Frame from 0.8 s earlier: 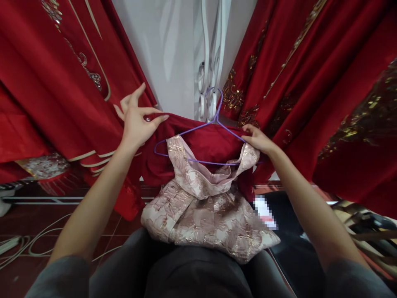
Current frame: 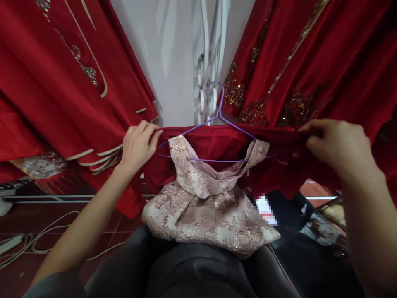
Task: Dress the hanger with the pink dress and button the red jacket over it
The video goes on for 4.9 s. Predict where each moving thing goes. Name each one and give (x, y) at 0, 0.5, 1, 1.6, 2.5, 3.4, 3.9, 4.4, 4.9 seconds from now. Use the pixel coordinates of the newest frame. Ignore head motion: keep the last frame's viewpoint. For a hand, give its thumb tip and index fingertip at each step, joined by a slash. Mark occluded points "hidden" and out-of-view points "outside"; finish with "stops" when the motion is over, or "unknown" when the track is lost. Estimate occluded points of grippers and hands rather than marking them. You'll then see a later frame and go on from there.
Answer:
red jacket with flower clasps: (218, 147) (212, 153) (211, 156) (211, 156) (211, 155) (211, 159) stops
left hand: (161, 133)/(160, 130) (204, 149)/(200, 155) (207, 167)/(204, 156) (206, 167)/(207, 165) (214, 166)/(214, 169) (185, 171)/(184, 167) (187, 176)/(182, 173) (187, 175)/(184, 173) (190, 176)/(190, 173)
right hand: (295, 133)/(297, 133) (213, 173)/(212, 170) (211, 170)/(213, 157) (217, 166)/(214, 160) (218, 166)/(215, 156) (238, 176)/(238, 172) (201, 186)/(212, 178) (215, 184)/(216, 177) (195, 179)/(190, 171)

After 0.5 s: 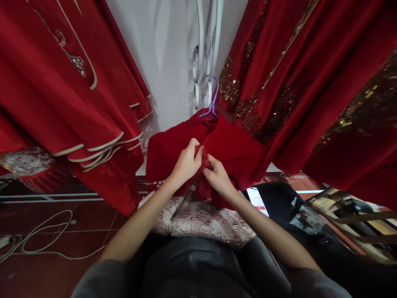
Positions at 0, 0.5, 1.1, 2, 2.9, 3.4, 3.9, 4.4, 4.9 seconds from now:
left hand: (199, 145)/(196, 150) (202, 163)/(200, 152) (202, 163)/(202, 161) (209, 162)/(209, 164) (181, 167)/(179, 163) (183, 172)/(177, 169) (183, 171)/(180, 169) (186, 172)/(185, 169) (189, 173)/(186, 167)
right hand: (208, 168)/(207, 166) (206, 165)/(208, 153) (212, 161)/(209, 155) (213, 162)/(211, 152) (233, 172)/(233, 168) (197, 182)/(207, 174) (211, 179)/(212, 173) (190, 175)/(185, 167) (190, 172)/(189, 168)

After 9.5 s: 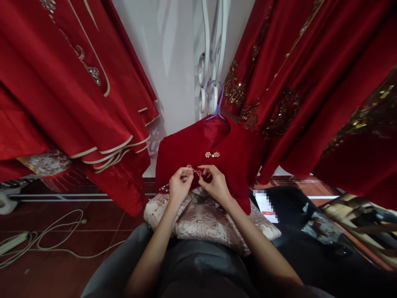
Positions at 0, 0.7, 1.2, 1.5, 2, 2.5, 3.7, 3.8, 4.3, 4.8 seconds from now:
left hand: (193, 174)/(193, 171) (195, 174)/(194, 170) (195, 174)/(193, 171) (193, 174)/(192, 170) (177, 185)/(183, 181) (176, 185)/(178, 171) (188, 198)/(188, 194) (189, 196)/(188, 194) (190, 194)/(190, 193) (187, 191)/(188, 189)
right hand: (203, 177)/(199, 168) (201, 177)/(197, 167) (197, 172)/(193, 170) (197, 172)/(194, 168) (218, 194)/(216, 189) (218, 193)/(218, 190) (191, 191)/(192, 189) stops

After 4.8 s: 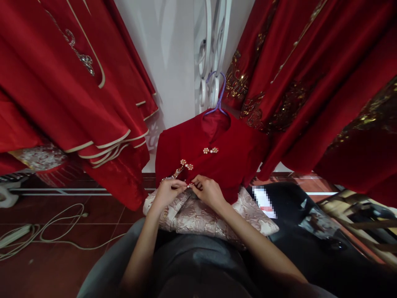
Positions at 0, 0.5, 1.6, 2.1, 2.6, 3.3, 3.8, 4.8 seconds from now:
red jacket with flower clasps: (209, 155) (209, 155) (209, 155) (210, 155) (213, 156) (216, 156) (211, 156) (210, 164)
left hand: (186, 187)/(187, 185) (186, 189)/(185, 185) (186, 167)/(188, 164) (190, 166)/(191, 167) (213, 152)/(213, 147) (213, 153)/(215, 151) (193, 160)/(190, 159) (200, 139)/(195, 117)
right hand: (193, 186)/(193, 184) (198, 190)/(196, 180) (205, 198)/(202, 193) (212, 186)/(211, 184) (217, 183)/(216, 181) (215, 184)/(215, 182) (217, 183)/(216, 182) (213, 137)/(225, 133)

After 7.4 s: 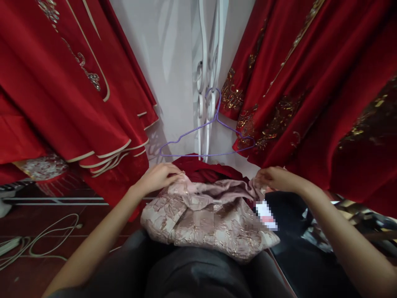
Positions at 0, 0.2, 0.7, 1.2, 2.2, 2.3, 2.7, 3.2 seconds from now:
left hand: (182, 177)/(185, 178) (211, 173)/(211, 173) (213, 179)/(212, 178) (214, 179)/(213, 179) (214, 180)/(214, 180) (216, 181)/(215, 180) (219, 181)/(217, 180) (158, 151)/(156, 153)
right hand: (259, 179)/(258, 183) (247, 168)/(246, 171) (271, 155)/(275, 157) (278, 159)/(279, 159) (271, 151)/(272, 153) (266, 148)/(266, 149) (242, 140)/(240, 137) (246, 139)/(243, 136)

